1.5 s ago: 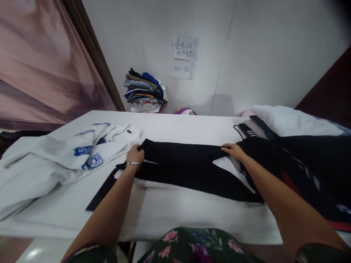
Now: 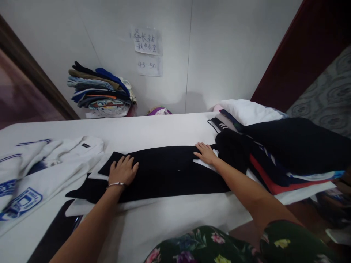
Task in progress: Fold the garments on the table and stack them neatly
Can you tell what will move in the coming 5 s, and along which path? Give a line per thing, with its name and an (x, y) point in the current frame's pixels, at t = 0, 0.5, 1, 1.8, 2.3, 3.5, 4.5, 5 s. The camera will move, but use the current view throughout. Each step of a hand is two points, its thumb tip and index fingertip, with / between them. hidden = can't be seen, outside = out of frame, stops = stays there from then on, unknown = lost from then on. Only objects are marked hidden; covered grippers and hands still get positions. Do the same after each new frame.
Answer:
left hand: (136, 163)/(133, 158) (137, 163)/(134, 158) (135, 163)/(130, 158) (136, 166)/(129, 160) (133, 165)/(126, 159) (132, 164)/(126, 159) (169, 179)/(171, 169) (168, 180)/(172, 173)
right hand: (193, 152)/(195, 144) (196, 146)/(198, 142) (175, 169)/(177, 157) (178, 170)/(179, 159) (178, 171)/(179, 159) (235, 129)/(232, 129) (259, 145)/(260, 141) (194, 153)/(191, 148)

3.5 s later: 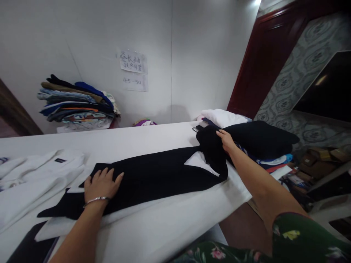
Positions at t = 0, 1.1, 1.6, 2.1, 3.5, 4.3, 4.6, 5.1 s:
left hand: (121, 173)/(113, 170) (161, 182)/(162, 173) (161, 183)/(164, 177) stops
right hand: (215, 131)/(213, 132) (235, 141)/(235, 138) (183, 156)/(180, 151) (203, 148)/(204, 145) (200, 136)/(200, 134) (203, 133)/(201, 128) (195, 147)/(192, 143) (217, 141)/(217, 135)

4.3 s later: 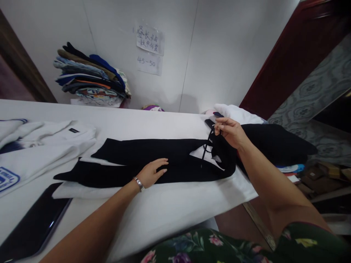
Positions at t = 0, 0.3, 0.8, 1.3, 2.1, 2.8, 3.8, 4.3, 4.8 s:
black and white hoodie: (167, 159) (167, 160) (166, 157) (168, 158) (167, 158) (165, 162) (161, 161) (152, 163) (158, 164)
left hand: (166, 169)/(169, 165) (166, 169)/(169, 165) (166, 169)/(169, 165) (165, 169)/(169, 165) (166, 169)/(169, 164) (169, 152)/(166, 151) (143, 147)/(143, 144) (132, 152)/(130, 150) (156, 152)/(155, 149)
right hand: (219, 126)/(217, 121) (205, 140)/(202, 134) (226, 137)/(227, 132) (221, 139)/(226, 136) (226, 123)/(215, 121) (193, 168)/(188, 161) (200, 155)/(198, 145) (186, 150)/(187, 144) (192, 137)/(191, 132)

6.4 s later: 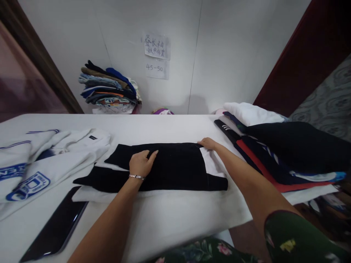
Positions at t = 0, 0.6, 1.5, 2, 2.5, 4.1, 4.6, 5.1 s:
black and white hoodie: (163, 168) (162, 167) (163, 167) (163, 168) (166, 170) (163, 169) (166, 168) (186, 166)
left hand: (156, 151)/(149, 161) (158, 153)/(151, 161) (156, 152)/(150, 160) (157, 153)/(151, 160) (157, 156)/(153, 159) (122, 160)/(112, 160) (119, 158)/(108, 157) (144, 164)/(138, 164)

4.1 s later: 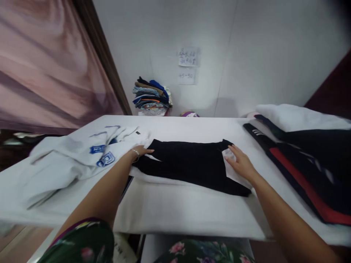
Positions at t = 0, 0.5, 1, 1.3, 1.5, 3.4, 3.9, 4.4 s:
black and white hoodie: (186, 164) (189, 163) (208, 165) (206, 165) (205, 165) (235, 162) (234, 161) (241, 162)
left hand: (156, 151)/(149, 150) (154, 149)/(147, 147) (172, 156)/(167, 156) (171, 156)/(165, 156) (171, 156)/(166, 157) (227, 139)/(226, 138) (224, 156)/(219, 141) (252, 161)/(244, 148)
right hand: (226, 157)/(228, 147) (231, 162)/(230, 156) (257, 158)/(258, 151) (240, 149)/(241, 139) (207, 150)/(208, 139) (234, 150)/(221, 141) unknown

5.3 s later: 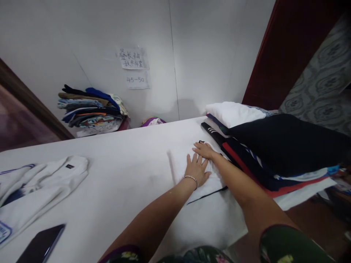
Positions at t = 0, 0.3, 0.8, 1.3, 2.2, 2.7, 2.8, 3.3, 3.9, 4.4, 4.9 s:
black and white hoodie: (196, 169) (197, 169) (199, 168) (197, 168) (176, 179) (176, 180) (176, 179) (174, 178) (172, 180) (167, 188) (172, 184)
left hand: (211, 171)/(208, 158) (210, 175)/(207, 162) (210, 206)/(211, 189) (181, 162)/(175, 160) (166, 194)/(164, 179) (167, 195)/(167, 180) (168, 195)/(167, 180) (167, 195)/(168, 180) (167, 194)/(168, 180) (167, 196)/(167, 181) (164, 181)/(165, 170)
right hand: (192, 148)/(192, 143) (198, 144)/(200, 140) (209, 147)/(210, 144) (213, 158)/(211, 158) (180, 153)/(183, 145) (177, 152)/(179, 152) (177, 151)/(180, 151) (188, 144)/(190, 142) (200, 180)/(200, 172) (166, 170)/(165, 154) (163, 164)/(165, 158)

